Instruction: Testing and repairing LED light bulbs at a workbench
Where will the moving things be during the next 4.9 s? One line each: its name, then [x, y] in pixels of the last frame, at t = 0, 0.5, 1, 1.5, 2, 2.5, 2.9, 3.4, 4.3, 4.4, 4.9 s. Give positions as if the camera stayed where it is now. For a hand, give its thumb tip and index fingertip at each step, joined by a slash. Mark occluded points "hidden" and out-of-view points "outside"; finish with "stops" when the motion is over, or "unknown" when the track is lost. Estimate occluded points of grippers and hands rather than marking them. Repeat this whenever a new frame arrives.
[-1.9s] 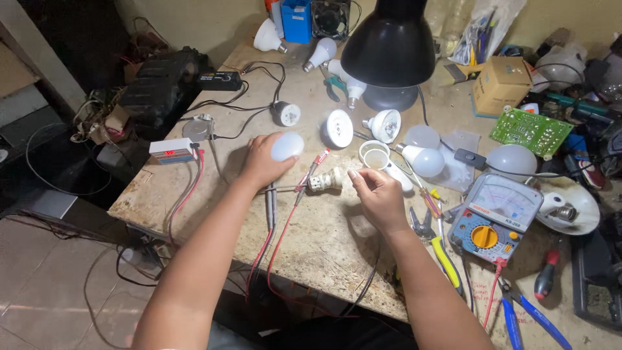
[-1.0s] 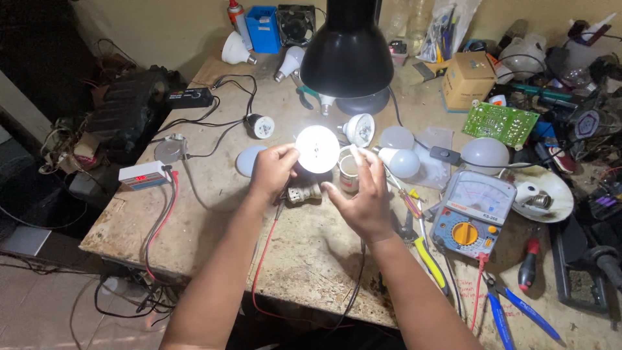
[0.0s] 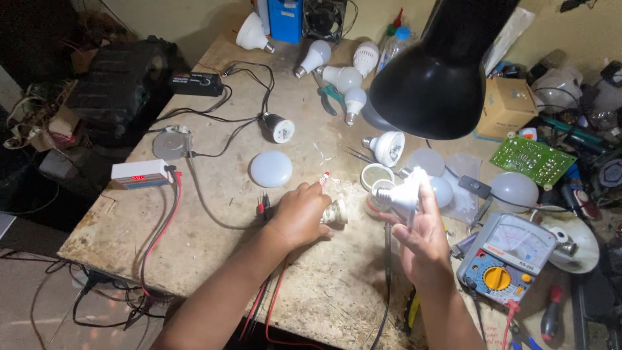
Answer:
white LED bulb body without cover: [404, 196] [358, 220] [363, 185] [352, 197] [352, 197] [344, 198] [343, 198] [345, 196] [346, 196] stops
cream corded bulb socket: [332, 212] [321, 157] [319, 166] [338, 190] stops
left hand: [328, 238]/[325, 208] [309, 170]/[316, 145] [312, 175]/[316, 156] [325, 191]/[341, 176] stops
right hand: [396, 233]/[420, 175] [339, 246]/[362, 199] [344, 202]/[381, 168] [331, 227]/[371, 178] [343, 216]/[364, 184] [337, 227]/[369, 172] [344, 214]/[383, 168] [340, 226]/[371, 172] [342, 228]/[371, 177] [339, 223]/[372, 174] [345, 215]/[366, 179]

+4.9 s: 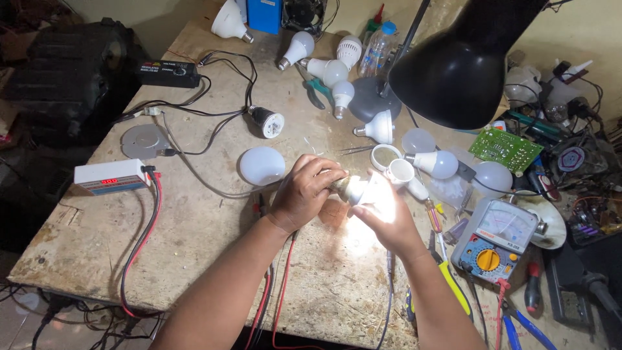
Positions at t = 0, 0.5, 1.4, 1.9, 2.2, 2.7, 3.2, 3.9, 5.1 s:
white LED bulb body without cover: [362, 192] [360, 191] [344, 162] [322, 137] [287, 119] [283, 123] [302, 127] [298, 124] [291, 126]
cream corded bulb socket: [340, 186] [340, 185] [320, 171] [306, 161] [289, 149] [287, 150] [293, 150] stops
left hand: [329, 185]/[344, 175] [328, 185]/[344, 176] [312, 179]/[324, 155] [316, 170]/[304, 154] [297, 141]/[292, 146] [291, 141]/[290, 152] [300, 146]/[295, 150] [296, 147]/[289, 146] [297, 146]/[293, 151]
right hand: [349, 210]/[366, 173] [355, 207]/[368, 174] [396, 184]/[387, 169] [379, 189]/[361, 185] [368, 192]/[356, 189] [361, 198]/[355, 191] [359, 197]/[356, 190] [355, 200]/[355, 190] [354, 202]/[354, 191]

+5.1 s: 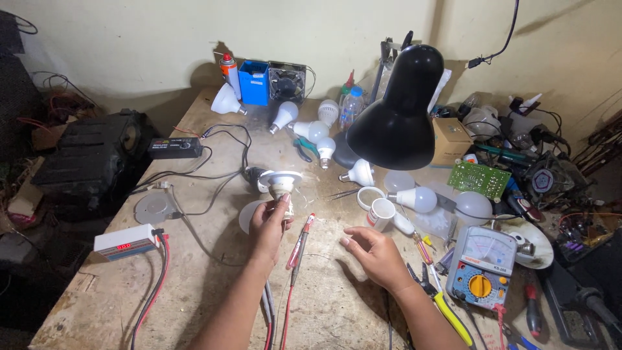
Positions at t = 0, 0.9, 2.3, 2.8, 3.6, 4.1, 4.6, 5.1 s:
white LED bulb body without cover: [280, 181] [308, 188] [303, 185] [315, 196] [314, 201] [315, 201] [319, 208] [321, 214]
cream corded bulb socket: [284, 204] [299, 210] [294, 209] [297, 217] [293, 208] [297, 213] stops
black desk lamp: [395, 124] [395, 124] [345, 132] [348, 149] [349, 156] [352, 154] [347, 139] [341, 134]
left hand: [286, 197]/[284, 202] [309, 211]/[297, 211] [309, 210]/[296, 206] [307, 235]/[280, 213] [291, 218]/[295, 198] [303, 225]/[296, 197] [292, 224]/[300, 203] [293, 225]/[303, 205]
right hand: [342, 242]/[343, 232] [352, 233]/[351, 230] [335, 105]/[378, 70] [338, 135]/[370, 97] [370, 139]/[394, 104] [383, 166]/[412, 141] [345, 110]/[381, 86] [341, 105]/[368, 78]

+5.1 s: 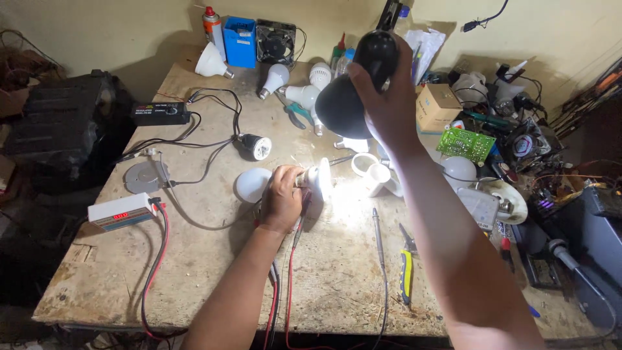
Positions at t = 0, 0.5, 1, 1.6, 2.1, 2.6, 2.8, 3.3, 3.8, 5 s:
white LED bulb body without cover: [321, 180] [321, 178] [323, 175] [321, 170] [303, 157] [328, 177] [334, 181] [345, 191] [354, 195] [349, 197]
cream corded bulb socket: [301, 180] [303, 180] [305, 178] [302, 178] [284, 169] [308, 184] [312, 189] [322, 195] [329, 197] [328, 196]
black desk lamp: [351, 97] [351, 115] stops
small white plastic jar: [376, 179] [376, 179] [376, 179] [360, 187] [393, 179] [375, 175] stops
left hand: [293, 192]/[303, 171] [297, 192]/[303, 173] [304, 190]/[305, 173] [306, 187]/[304, 170] [292, 179]/[284, 162] [314, 195]/[311, 175] [319, 198]/[317, 179] [327, 205]/[329, 186] stops
right hand: [354, 67]/[381, 38] [385, 105]/[407, 73] [380, 179]/[403, 150] [346, 202]/[365, 166] [382, 185]/[409, 155] [379, 180]/[398, 158] [404, 167]/[409, 160] [399, 166]/[402, 161] [338, 206]/[354, 180] [341, 216]/[356, 179]

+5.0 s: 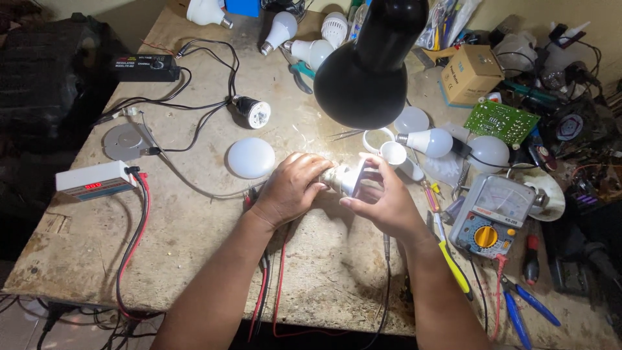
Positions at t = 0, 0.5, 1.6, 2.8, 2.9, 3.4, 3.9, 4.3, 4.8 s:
white LED bulb body without cover: [354, 179] [358, 182] [327, 161] [270, 141] [249, 137] [181, 140] [184, 135] [287, 146] [319, 170]
frosted white bulb dome cover: [251, 157] [251, 157] [251, 157] [251, 157] [251, 157] [251, 157] [244, 151] [332, 165] [333, 170]
cream corded bulb socket: [330, 175] [315, 165] hidden [307, 150] stops
left hand: [326, 187]/[332, 165] [323, 176]/[318, 153] [324, 161]/[309, 160] [235, 124]/[272, 121] [211, 124]/[237, 115] [144, 146]/[158, 132] [147, 139]/[164, 129] [260, 134]/[268, 123] [301, 162]/[306, 154]
right hand: [342, 202]/[365, 157] [353, 214]/[372, 163] [365, 175]/[371, 176] [408, 106]/[417, 93] [422, 100]/[428, 87] [339, 155]/[340, 148] [240, 174]/[244, 132] [320, 192]/[346, 145] [317, 201]/[346, 153]

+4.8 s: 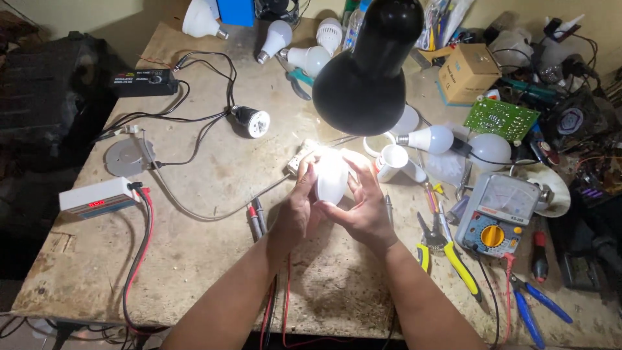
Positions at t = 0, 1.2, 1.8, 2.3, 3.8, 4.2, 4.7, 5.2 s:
white LED bulb body without cover: [319, 177] [317, 182] [315, 180] [314, 179] [320, 183] [301, 188] [305, 179] [319, 185]
frosted white bulb dome cover: [332, 178] [317, 168] [314, 167] [315, 166] [330, 184] [330, 196] [326, 218] [326, 218]
yellow-handled wire stripper: [435, 244] [435, 244] [435, 244] [435, 244] [435, 244] [435, 244] [435, 244] [443, 256]
left hand: [300, 170]/[305, 161] [295, 156]/[328, 170] [292, 161]/[325, 179] [288, 161]/[324, 176] [313, 155]/[326, 172] [269, 150]/[301, 173] [278, 153]/[301, 149] [295, 164]/[328, 162]
right hand: [318, 209]/[345, 160] [315, 208]/[337, 168] [322, 198]/[330, 177] [318, 200]/[323, 191] [330, 203]/[343, 166] [316, 226]/[335, 170] [405, 282]/[428, 265] [444, 291]/[445, 275]

